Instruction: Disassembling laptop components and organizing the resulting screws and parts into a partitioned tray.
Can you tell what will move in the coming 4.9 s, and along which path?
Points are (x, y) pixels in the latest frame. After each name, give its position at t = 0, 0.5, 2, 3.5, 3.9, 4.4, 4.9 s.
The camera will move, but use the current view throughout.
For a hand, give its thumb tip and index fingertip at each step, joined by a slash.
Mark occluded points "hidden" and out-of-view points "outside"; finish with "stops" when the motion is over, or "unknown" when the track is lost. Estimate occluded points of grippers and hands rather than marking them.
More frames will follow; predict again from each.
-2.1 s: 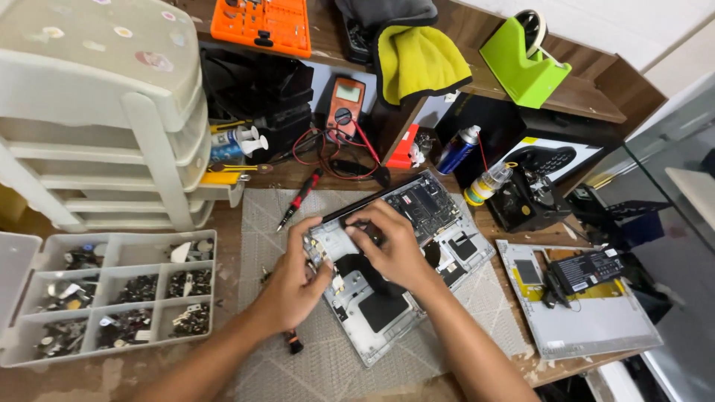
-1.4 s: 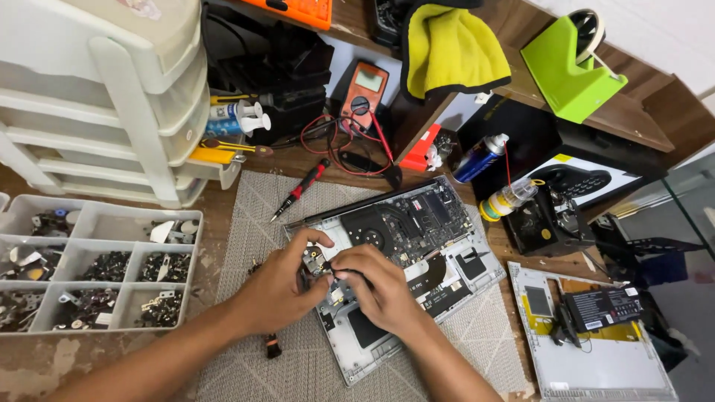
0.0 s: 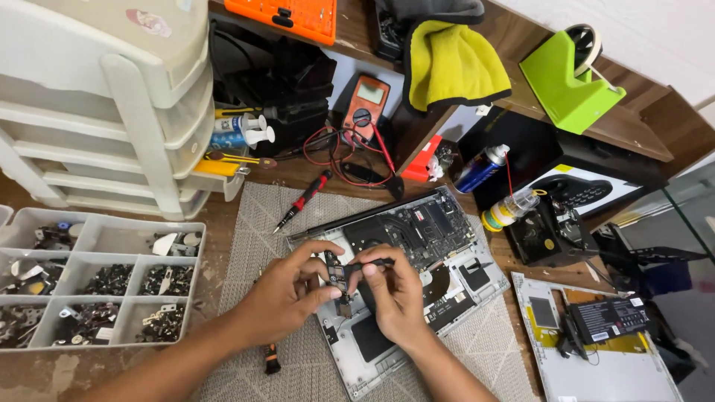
small laptop I/O circuit board: (337, 279) (339, 276) (337, 275) (328, 258) stops
left hand: (337, 294)/(344, 252) (336, 293)/(343, 232) (337, 288)/(341, 243) (330, 273)/(323, 228) (325, 267)/(312, 221) (326, 271)/(317, 230) (324, 270)/(315, 230)
right hand: (367, 269)/(360, 261) (360, 276)/(358, 268) (357, 278)/(354, 271) (372, 267)/(366, 259) (363, 265)/(356, 263) (355, 271)/(348, 266) (355, 273)/(346, 268)

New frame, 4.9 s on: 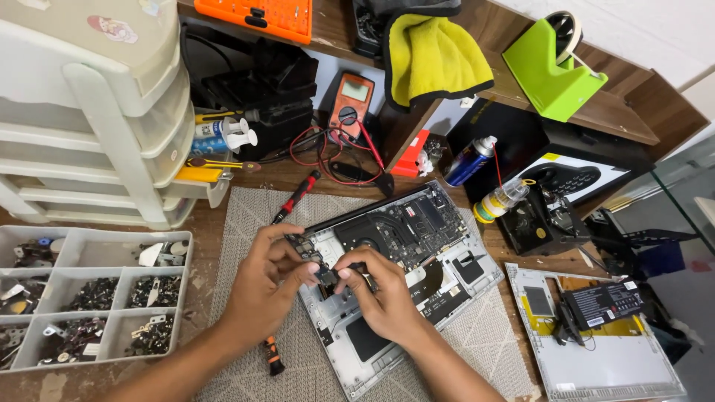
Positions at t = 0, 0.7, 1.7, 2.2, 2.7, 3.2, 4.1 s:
small laptop I/O circuit board: (314, 260) (311, 259) (315, 262) (318, 265) (325, 271) (322, 266) (318, 271)
left hand: (314, 271)/(303, 231) (312, 261)/(297, 217) (316, 272)/(303, 218) (319, 276)/(307, 225) (326, 287)/(322, 241) (319, 279)/(318, 229) (320, 282)/(320, 239)
right hand: (344, 272)/(335, 268) (355, 265)/(350, 260) (348, 272)/(339, 264) (344, 277)/(337, 269) (338, 274)/(334, 266) (349, 272)/(346, 263) (342, 281)/(337, 276)

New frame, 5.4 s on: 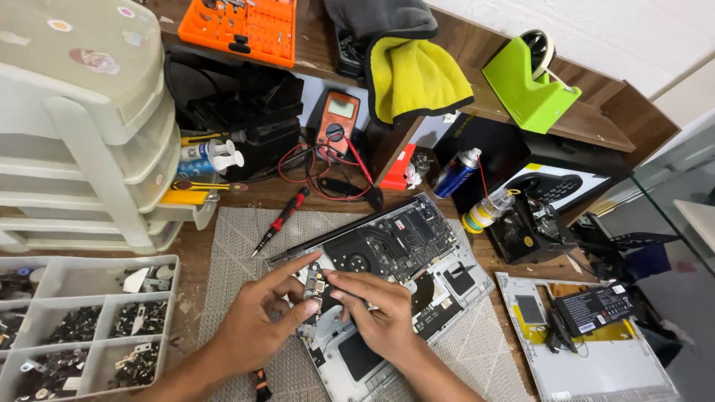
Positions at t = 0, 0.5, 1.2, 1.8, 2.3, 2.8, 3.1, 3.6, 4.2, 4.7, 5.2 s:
black flex ribbon cable: (337, 296) (341, 290) (340, 288) (339, 284) (329, 291) (336, 292) (327, 295) (326, 299) (335, 294) (335, 292) (352, 281)
left hand: (315, 304)/(316, 250) (319, 304)/(321, 253) (319, 304)/(321, 252) (316, 308)/(324, 260) (316, 309)/(325, 263) (315, 304)/(311, 245) (315, 307)/(321, 274) (310, 303)/(319, 278) (309, 307)/(318, 283) (308, 309)/(318, 283) (316, 308)/(327, 291)
right hand: (337, 295)/(330, 279) (338, 292)/(332, 275) (336, 291)/(331, 272) (346, 285)/(337, 269) (337, 287)/(327, 276) (346, 278)/(337, 268) (332, 292)/(324, 279) (335, 291)/(327, 282) (350, 280)/(337, 273) (353, 274)/(344, 269) (339, 287)/(332, 290)

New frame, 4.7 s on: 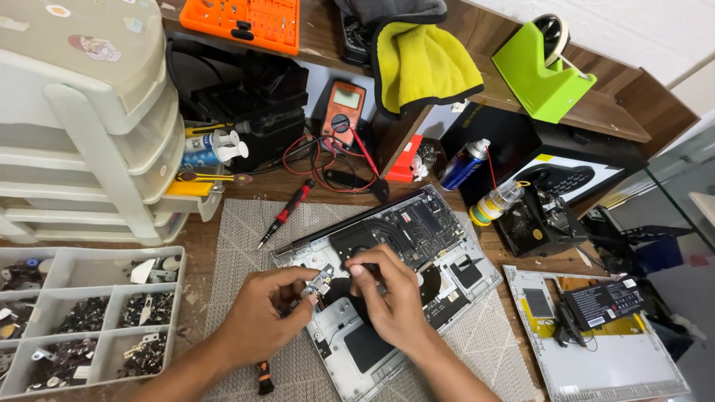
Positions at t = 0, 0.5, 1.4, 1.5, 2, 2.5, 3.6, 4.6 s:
small laptop I/O circuit board: (316, 285) (324, 291) (323, 294) (324, 293) (324, 293) (322, 294) (338, 301) (341, 307)
black flex ribbon cable: (341, 286) (357, 276) (360, 278) (360, 278) (360, 278) (359, 279) (373, 278) (364, 274)
left hand: (313, 303)/(323, 277) (322, 302)/(332, 286) (322, 304)/(333, 285) (322, 304)/(333, 286) (323, 305)/(334, 286) (322, 305)/(334, 288) (326, 340)/(345, 275) (339, 357)/(340, 256)
right hand: (358, 269)/(350, 263) (345, 282)/(337, 285) (341, 286)/(337, 287) (342, 286)/(338, 288) (342, 283)/(338, 287) (341, 282)/(337, 285) (363, 270)/(359, 271) (347, 281)/(334, 271)

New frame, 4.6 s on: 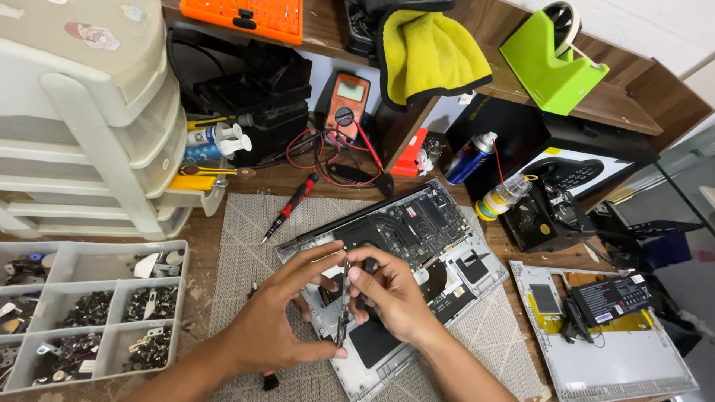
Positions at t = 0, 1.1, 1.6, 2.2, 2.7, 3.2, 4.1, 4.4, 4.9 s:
small laptop I/O circuit board: (344, 301) (332, 293) (331, 288) (327, 282) stops
black flex ribbon cable: (368, 268) (360, 273) (355, 279) (348, 284) (345, 285) (337, 287) stops
left hand: (343, 352)/(344, 250) (342, 345)/(322, 242) (342, 332)/(319, 242) (338, 328)/(311, 234) (337, 326)/(309, 232) (336, 321)/(306, 229) (334, 320)/(305, 230) (335, 320)/(306, 231) (334, 327)/(307, 233)
right hand: (351, 276)/(338, 265) (358, 276)/(360, 243) (359, 281)/(365, 274) (361, 284)/(363, 277) (357, 286)/(361, 280) (351, 298)/(351, 291) (355, 297)/(353, 295) (349, 301)/(347, 294) (344, 292)/(343, 286)

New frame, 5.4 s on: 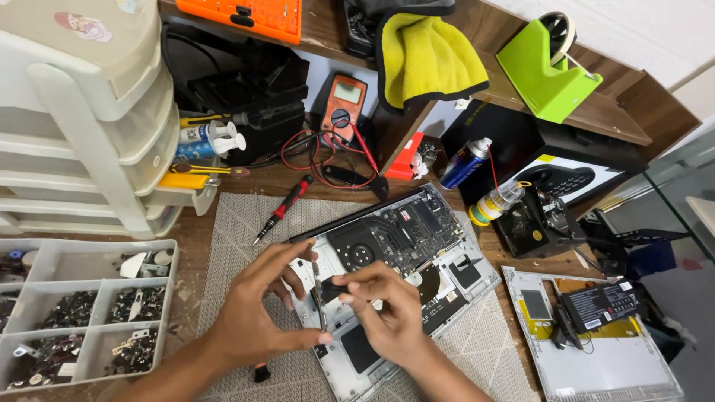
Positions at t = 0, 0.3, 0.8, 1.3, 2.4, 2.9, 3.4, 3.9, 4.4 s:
left hand: (326, 339)/(307, 237) (326, 343)/(310, 240) (324, 345)/(311, 242) (322, 338)/(306, 238) (318, 351)/(314, 246) (316, 353)/(317, 251) (310, 354)/(323, 255) (318, 346)/(314, 246) (322, 344)/(314, 245)
right hand: (348, 294)/(354, 295) (347, 288)/(350, 284) (349, 289)/(352, 283) (341, 291)/(358, 301) (344, 288)/(358, 289) (350, 279)/(363, 283) (346, 276)/(348, 271) (341, 287)/(351, 285) (342, 289)/(352, 293)

